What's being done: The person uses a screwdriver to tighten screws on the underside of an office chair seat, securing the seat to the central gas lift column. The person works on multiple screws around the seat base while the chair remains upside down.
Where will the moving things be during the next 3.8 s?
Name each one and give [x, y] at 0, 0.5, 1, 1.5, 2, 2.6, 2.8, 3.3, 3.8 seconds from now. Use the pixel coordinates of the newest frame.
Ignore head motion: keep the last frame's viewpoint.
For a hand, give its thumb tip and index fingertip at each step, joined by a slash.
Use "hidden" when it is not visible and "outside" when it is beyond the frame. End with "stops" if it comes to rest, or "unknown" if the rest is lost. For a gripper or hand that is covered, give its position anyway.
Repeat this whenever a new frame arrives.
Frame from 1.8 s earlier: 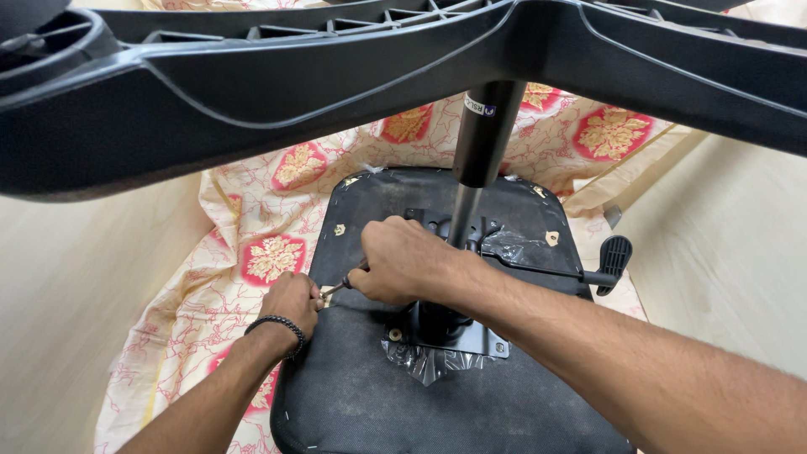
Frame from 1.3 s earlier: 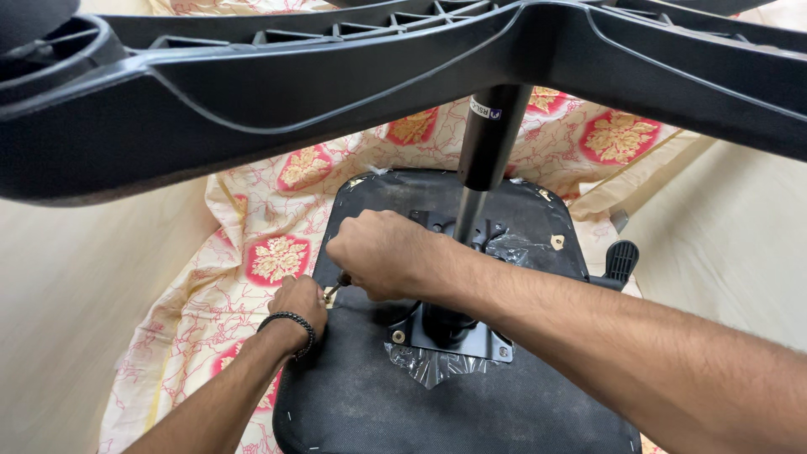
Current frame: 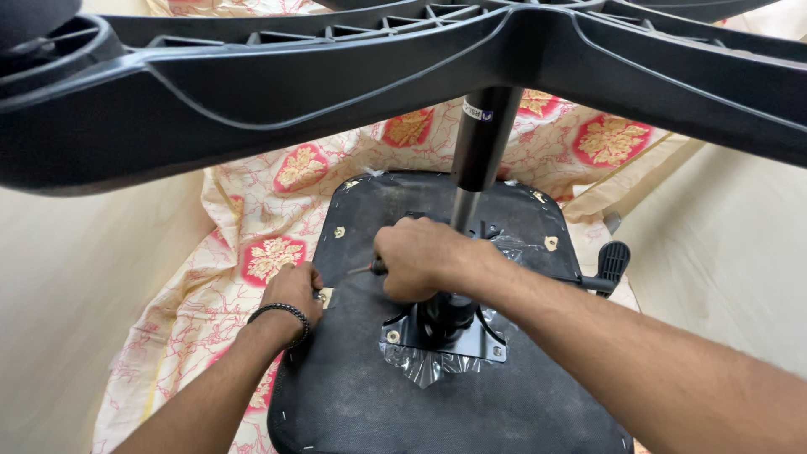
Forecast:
screwdriver with black and red handle: [380, 266] [412, 238] stops
left hand: [313, 300]/[315, 284] [308, 312]/[323, 292] [320, 298]/[318, 293] [324, 296]/[313, 299] [331, 290]/[317, 291] [322, 303]/[325, 294] [328, 298]/[324, 290] [329, 300]/[316, 297] [306, 301]/[319, 295]
right hand: [405, 275]/[403, 271] [440, 256]/[417, 232] [436, 254]/[419, 228] stops

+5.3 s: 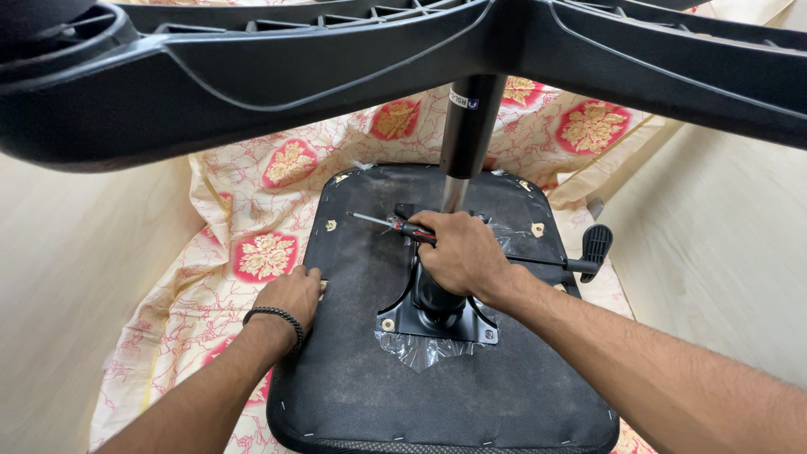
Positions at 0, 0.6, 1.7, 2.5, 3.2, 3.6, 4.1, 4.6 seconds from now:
screwdriver with black and red handle: [402, 227] [401, 228] [402, 229] [406, 229] [482, 242] [561, 234] [585, 197] [580, 188]
left hand: [322, 287]/[310, 284] [319, 283]/[307, 290] [305, 286]/[304, 290] [311, 288]/[298, 293] [371, 276]/[350, 289] [413, 227]/[399, 242] [514, 232]/[501, 228] [539, 245]/[526, 218]
right hand: [426, 243]/[408, 225] [426, 246]/[410, 226] [424, 246]/[409, 227] [427, 246]/[412, 228] [493, 264]/[510, 236] [575, 257]/[585, 234] [559, 172]/[564, 131] [584, 162]/[588, 148]

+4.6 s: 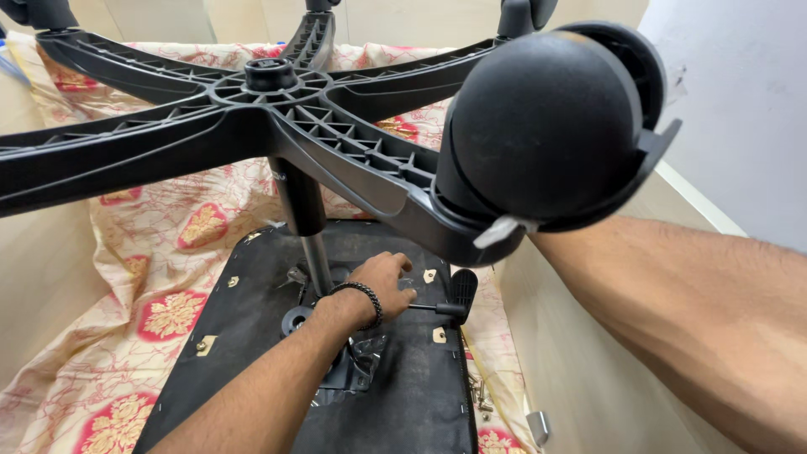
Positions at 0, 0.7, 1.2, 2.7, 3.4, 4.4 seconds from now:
screwdriver with black and red handle: [437, 239] [447, 230] [442, 213] [436, 206] stops
left hand: [409, 293]/[403, 268] [417, 298]/[413, 277] [420, 296]/[408, 275] [423, 281]/[420, 255] [424, 284]/[419, 253] [423, 287]/[421, 247]
right hand: [437, 216]/[446, 202] [448, 215]/[454, 206] [443, 207]/[450, 204] [433, 203]/[444, 201] [432, 206]/[443, 204] [428, 199]/[436, 201]

